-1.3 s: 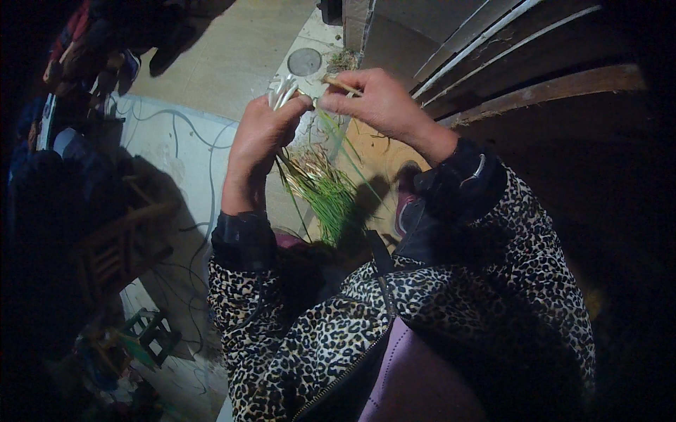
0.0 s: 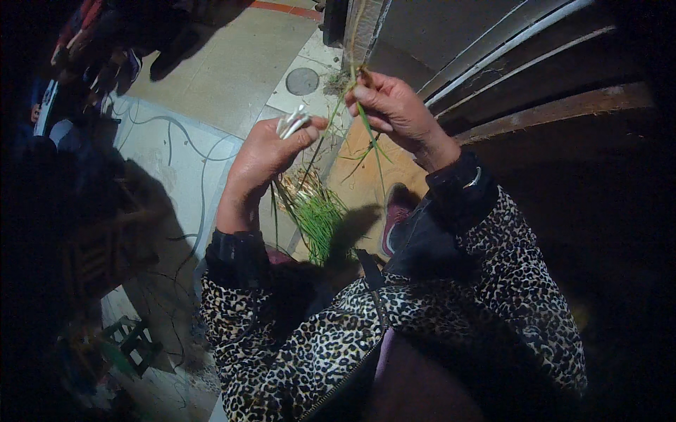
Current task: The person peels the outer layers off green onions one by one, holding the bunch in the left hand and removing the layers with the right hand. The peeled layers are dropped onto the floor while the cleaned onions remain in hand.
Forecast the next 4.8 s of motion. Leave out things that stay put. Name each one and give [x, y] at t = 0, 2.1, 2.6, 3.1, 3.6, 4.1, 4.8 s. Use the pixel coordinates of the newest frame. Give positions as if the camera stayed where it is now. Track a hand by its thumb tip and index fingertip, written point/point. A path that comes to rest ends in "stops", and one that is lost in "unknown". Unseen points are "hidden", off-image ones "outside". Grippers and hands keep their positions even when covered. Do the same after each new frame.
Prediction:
bunch of peeled green onions: [277, 174] [285, 152] [300, 141] [298, 141] [289, 144] [296, 140] [297, 164]
thin green onion: [334, 116] [333, 133] [347, 145] [348, 144] [352, 141] [336, 132] [343, 128]
green onion with brownish skin: [368, 90] [358, 128] [359, 127] [360, 124] [364, 121] [357, 121] [364, 119]
left hand: [318, 130]/[321, 132] [303, 103]/[303, 114] [318, 120]/[312, 113] [318, 119]/[311, 110] [312, 113]/[310, 110] [319, 124]/[312, 107] [324, 118]/[319, 119]
right hand: [356, 89]/[346, 98] [327, 123]/[324, 131] [328, 113]/[329, 123] [330, 112]/[331, 122] [330, 112]/[332, 120] [333, 121]/[335, 117] [334, 118]/[335, 120]

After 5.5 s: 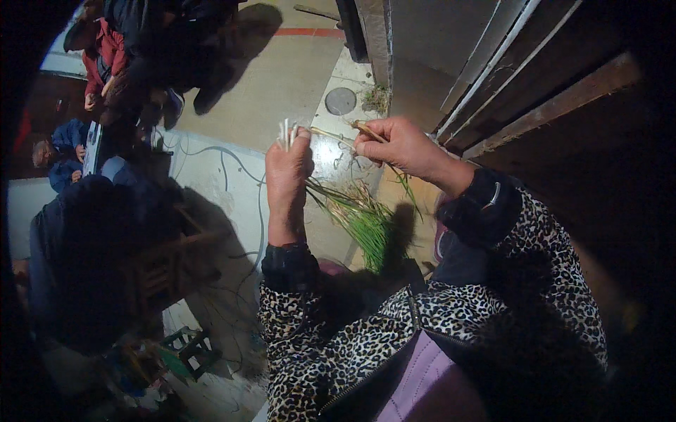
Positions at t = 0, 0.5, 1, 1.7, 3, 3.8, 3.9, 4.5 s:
bunch of peeled green onions: [306, 180] [317, 181] [328, 180] [327, 180] [326, 184] [306, 169] [304, 169] [310, 181]
thin green onion: [364, 150] [365, 138] [356, 145] [357, 147] [363, 145] [356, 159] [355, 160] [382, 158]
left hand: [305, 130]/[303, 143] [323, 134]/[326, 137] [342, 136]/[342, 139] [335, 134]/[334, 141] [344, 138]/[341, 133] [289, 123]/[294, 133] [286, 123]/[291, 134] [337, 145]/[338, 135]
right hand: [358, 148]/[360, 155] [359, 131]/[358, 137] [356, 132]/[361, 135] [353, 138]/[354, 137] [355, 131]/[356, 142] [348, 152]/[353, 158] [348, 153]/[354, 159] [365, 146]/[373, 153]

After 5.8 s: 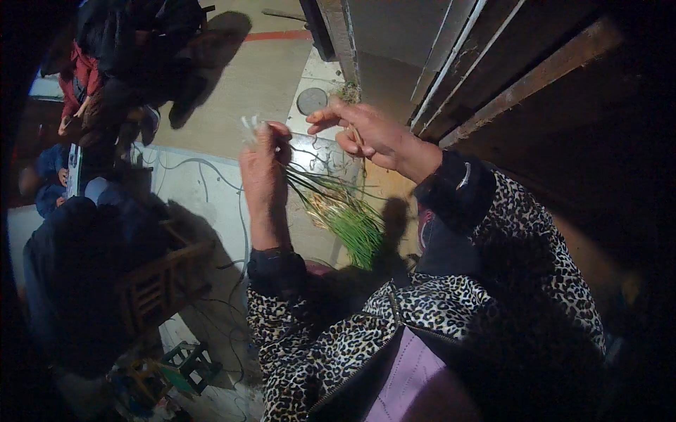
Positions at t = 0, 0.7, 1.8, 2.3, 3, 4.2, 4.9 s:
bunch of peeled green onions: [285, 170] [319, 179] [297, 186] [293, 186] [289, 187] [282, 185] [285, 183]
green onion with brownish skin: [361, 146] [347, 138] [325, 158] [324, 166] [341, 152] [334, 148] [334, 143]
left hand: [262, 122]/[284, 130] [337, 136]/[335, 134] [300, 133]/[303, 141] [308, 141]/[309, 148] [306, 139]/[304, 142] [284, 134]/[283, 136] [288, 134]/[295, 138]
right hand: [332, 104]/[314, 125] [341, 82]/[314, 95] [324, 149]/[324, 148] [324, 145]/[327, 147] [329, 136]/[330, 140] [330, 145]/[321, 139] [331, 146]/[324, 139]

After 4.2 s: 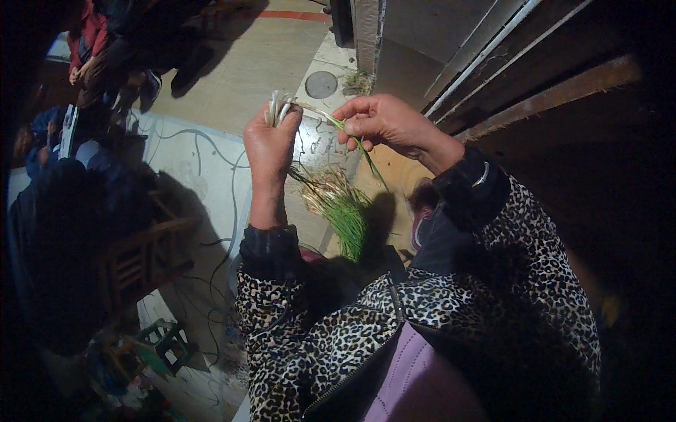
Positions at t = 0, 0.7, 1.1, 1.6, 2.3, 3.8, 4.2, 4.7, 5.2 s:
bunch of peeled green onions: [287, 162] [291, 161] [308, 138] [281, 130] [248, 136] [275, 163] [285, 163] [279, 166] [297, 146]
green onion with brownish skin: [348, 131] [348, 126] [351, 143] [359, 148] [368, 137] [371, 112] [368, 114] [352, 124] [349, 119]
left hand: [297, 110]/[294, 112] [301, 110]/[308, 116] [326, 112]/[318, 117] [293, 111]/[282, 111] [256, 115]/[246, 117] [298, 118]/[294, 121] [313, 128]/[309, 126] [309, 128]/[307, 123] [315, 135]/[307, 124]
right hand: [346, 127]/[334, 120] [346, 128]/[339, 120] [336, 129]/[337, 131] [341, 136]/[344, 142] [361, 138]/[362, 143] [370, 111]/[365, 112] [348, 122]/[349, 117] [340, 114]/[336, 116] [339, 109]/[336, 119]

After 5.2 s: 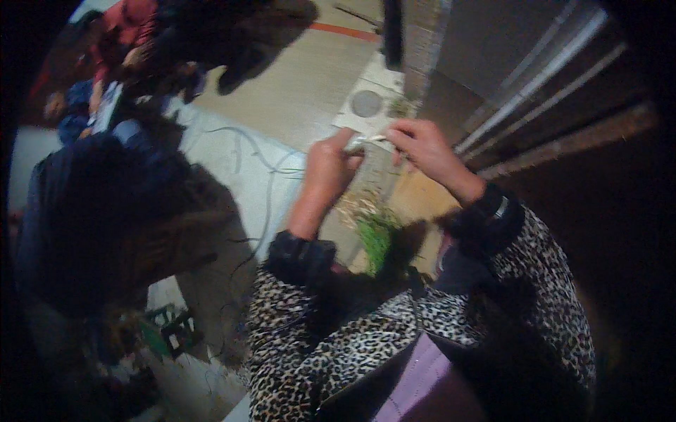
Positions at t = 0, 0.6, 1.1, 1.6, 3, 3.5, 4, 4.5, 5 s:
bunch of peeled green onions: [343, 160] [349, 165] [348, 167] [350, 160] [320, 152] [350, 166] [347, 166] [348, 170] [352, 174]
green onion with brownish skin: [394, 142] [397, 142] [389, 139] [393, 133] [395, 133] [389, 141] [379, 144] [363, 161] [370, 164]
left hand: [361, 153]/[355, 142] [367, 152]/[356, 145] [363, 151]/[353, 145] [363, 141]/[354, 136] [339, 120]/[329, 113] [361, 115]/[364, 120] [366, 120]/[364, 127] [354, 115]/[361, 123] [369, 125]/[371, 145]
right hand: [387, 132]/[382, 141] [390, 131]/[389, 142] [389, 138]/[390, 134] [387, 131]/[388, 127] [387, 118]/[386, 120] [379, 124]/[380, 128] [379, 128]/[380, 134] [390, 112]/[390, 116] [380, 120]/[380, 127]

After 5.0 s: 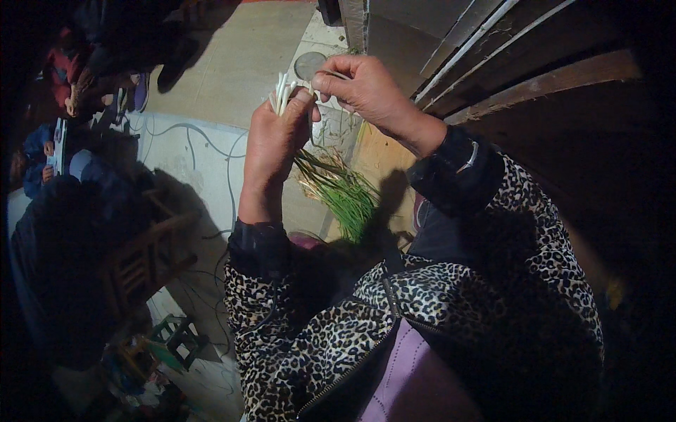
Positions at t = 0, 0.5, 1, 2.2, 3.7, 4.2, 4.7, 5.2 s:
bunch of peeled green onions: [296, 150] [296, 146] [293, 144] [262, 157] [307, 153] [283, 147] [272, 150] [300, 154]
green onion with brownish skin: [314, 135] [312, 122] [326, 114] [306, 108] [345, 124] [351, 128] [368, 119] [342, 127]
left hand: [304, 91]/[312, 113] [297, 86]/[305, 104] [287, 85]/[296, 97] [254, 106]/[270, 91] [328, 102]/[326, 112] [277, 92]/[278, 100] [284, 100]/[279, 103] [320, 100]/[318, 104]
right hand: [316, 83]/[318, 90] [314, 81]/[316, 89] [312, 88]/[314, 92] [337, 68]/[327, 65] [326, 71]/[317, 77] [325, 84]/[316, 79] [335, 75]/[329, 74] [333, 70]/[333, 69]

